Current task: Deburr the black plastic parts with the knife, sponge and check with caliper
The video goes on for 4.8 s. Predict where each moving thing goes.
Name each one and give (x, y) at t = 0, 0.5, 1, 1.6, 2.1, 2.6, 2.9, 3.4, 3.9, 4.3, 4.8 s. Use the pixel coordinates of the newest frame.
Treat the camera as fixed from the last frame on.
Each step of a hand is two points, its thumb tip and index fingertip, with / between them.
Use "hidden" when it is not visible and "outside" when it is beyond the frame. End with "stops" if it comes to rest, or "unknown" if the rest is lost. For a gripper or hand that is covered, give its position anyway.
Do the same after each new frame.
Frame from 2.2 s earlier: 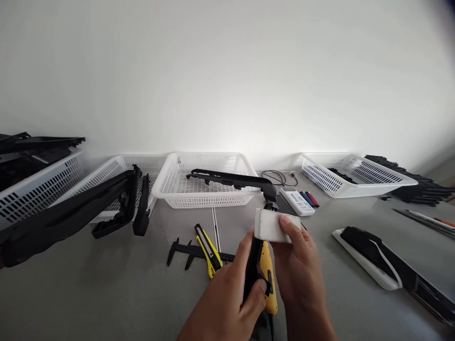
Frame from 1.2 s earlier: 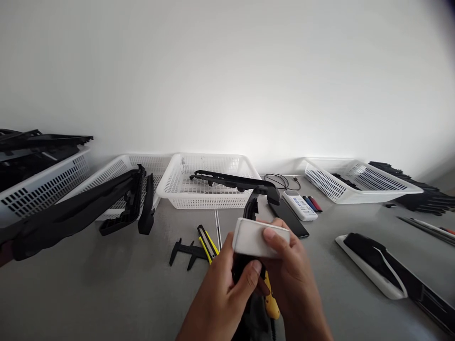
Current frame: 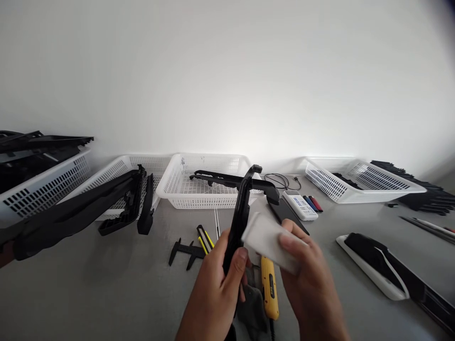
long black plastic trim part: (235, 239) (238, 241) (237, 239) (235, 239) (233, 237) (237, 235) (236, 235) (252, 244) (268, 247) (257, 235) (269, 227)
white sanding sponge: (272, 242) (279, 234) (280, 234) (272, 234) (271, 229) (277, 231) (276, 233) (261, 224) (278, 225) (268, 220) (280, 221)
left hand: (247, 245)/(245, 235) (245, 246)/(237, 219) (242, 244)/(232, 217) (242, 247)/(232, 215) (240, 246)/(230, 215) (244, 249)/(234, 217) (242, 245)/(234, 218) (261, 261)/(248, 228) (269, 262)/(268, 233) (258, 256)/(255, 225) (269, 260)/(265, 225)
right hand: (274, 228)/(281, 247) (273, 224)/(277, 228) (276, 222)/(282, 222) (272, 220)/(277, 223) (271, 220)/(276, 222) (276, 221)/(279, 221) (275, 222)/(279, 221) (270, 219)/(270, 216) (290, 217)/(291, 214) (277, 217)/(271, 221) (276, 222)/(287, 219)

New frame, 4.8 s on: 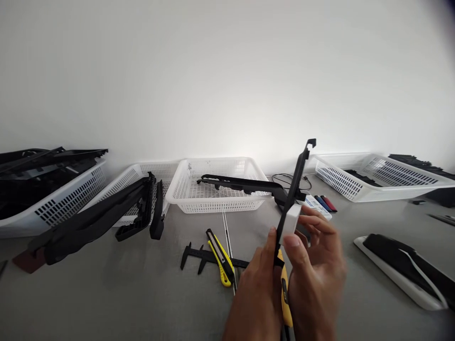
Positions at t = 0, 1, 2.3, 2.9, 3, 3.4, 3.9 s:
long black plastic trim part: (280, 230) (241, 217) (214, 223) (228, 215) (226, 215) (207, 220) (218, 220)
white sanding sponge: (291, 224) (251, 226) (242, 241) (265, 233) (260, 238) (237, 264) (237, 240)
left hand: (282, 264)/(276, 228) (224, 239)/(238, 223) (209, 236)/(207, 217) (234, 236)/(233, 218) (229, 235)/(231, 219) (201, 230)/(215, 223) (208, 235)/(221, 222)
right hand: (286, 225)/(299, 222) (241, 245)/(246, 229) (232, 249)/(240, 239) (249, 230)/(264, 218) (243, 237)/(255, 224) (219, 275)/(230, 250) (228, 252)/(241, 235)

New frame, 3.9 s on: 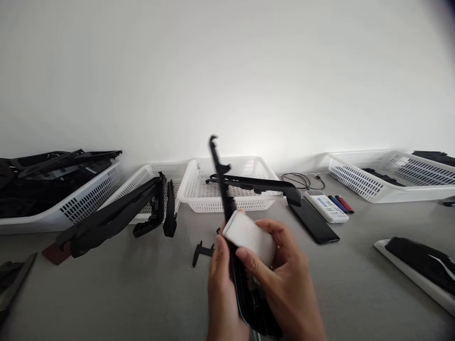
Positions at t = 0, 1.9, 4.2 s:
white sanding sponge: (250, 239) (237, 277) (251, 267)
right hand: (242, 250)/(253, 233) (253, 295)/(229, 264) (242, 263)/(230, 244)

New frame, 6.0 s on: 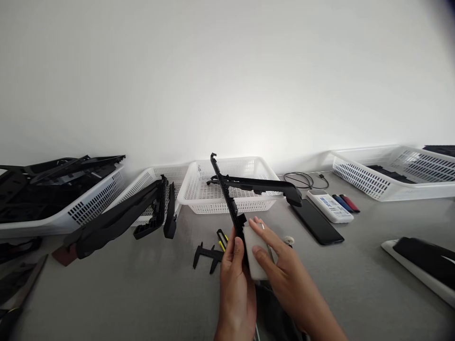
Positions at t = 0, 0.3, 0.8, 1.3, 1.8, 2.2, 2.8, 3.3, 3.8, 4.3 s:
long black plastic trim part: (237, 222) (233, 224) (228, 220) (228, 218) (209, 215) (207, 218) (199, 227) (216, 221) (227, 219) (240, 217)
white sanding sponge: (259, 251) (264, 244) (258, 250) (267, 251) (267, 258) (267, 251) (269, 246) (273, 286) (256, 296) (264, 270)
left hand: (238, 235)/(239, 229) (230, 235)/(244, 231) (231, 237)/(235, 230) (243, 238)/(245, 229) (235, 230)/(229, 223) (236, 232)/(234, 225) (248, 236)/(240, 232) (231, 232)/(243, 238) unknown
right hand: (253, 245)/(248, 220) (261, 235)/(257, 216) (253, 240)/(250, 223) (268, 237)/(265, 231) (264, 241)/(261, 240) (268, 238)/(263, 229) (270, 238)/(264, 228) (264, 256)/(257, 255) (249, 275)/(242, 264) (258, 252)/(254, 234)

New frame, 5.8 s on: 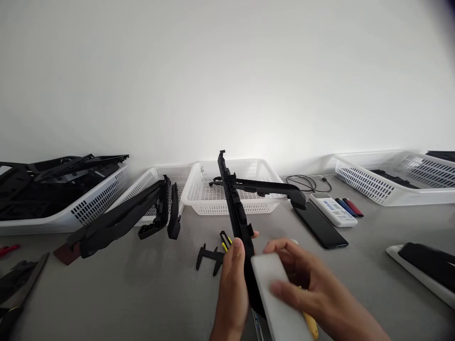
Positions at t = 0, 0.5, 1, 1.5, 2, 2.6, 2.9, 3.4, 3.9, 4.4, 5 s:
long black plastic trim part: (239, 221) (220, 223) (190, 234) (173, 249) (166, 266) (215, 225) (199, 230) (153, 244) (140, 253) (176, 229) (164, 232)
white sanding sponge: (279, 296) (281, 289) (270, 266) (267, 258) (262, 250) (312, 240) (244, 288) (237, 289) (238, 300) (236, 304) (237, 296)
left hand: (236, 236)/(253, 235) (222, 237)/(237, 229) (212, 236)/(213, 230) (219, 237)/(212, 234) (224, 239)/(227, 237) (229, 239)/(241, 233) (198, 236)/(221, 239) (147, 254)/(189, 251) (137, 261)/(183, 251) (173, 241)/(205, 240) (167, 252)/(204, 235)
right hand: (268, 273)/(266, 256) (268, 256)/(278, 248) (269, 243)/(276, 237) (272, 236)/(275, 228) (268, 235)/(277, 233) (298, 241)/(315, 223) (229, 323)/(236, 295) (233, 302)/(232, 302) (236, 316)/(235, 313) (232, 320)/(232, 306) (231, 310)/(238, 295)

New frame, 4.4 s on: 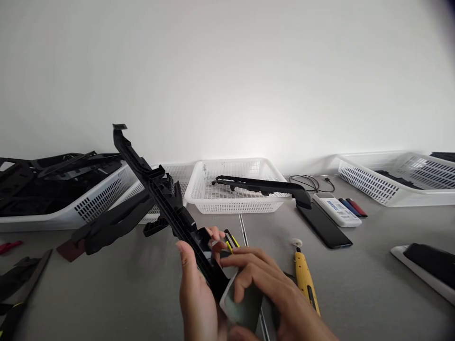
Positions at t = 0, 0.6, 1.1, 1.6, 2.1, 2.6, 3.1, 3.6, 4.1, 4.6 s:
long black plastic trim part: (181, 225) (170, 228) (211, 217) (203, 211) (199, 210) (203, 215) (220, 199) (245, 208) (252, 212) (249, 215)
white sanding sponge: (242, 301) (244, 293) (251, 290) (254, 271) (257, 295) (265, 260) (266, 265) (256, 265) (263, 258) (268, 253)
left hand: (180, 237)/(210, 238) (174, 248)/(209, 232) (210, 242)/(233, 221) (216, 243)/(235, 221) (217, 238)/(235, 220) (246, 243)/(248, 221) (256, 242)/(257, 227) (247, 245)/(250, 236) (245, 237)/(258, 236) (241, 238)/(245, 232)
right hand: (238, 317)/(238, 303) (237, 308)/(244, 292) (237, 309)/(256, 279) (244, 294)/(253, 262) (249, 288)/(248, 289) (264, 273)/(261, 253) (277, 272)/(260, 227) (265, 265)/(260, 237) unknown

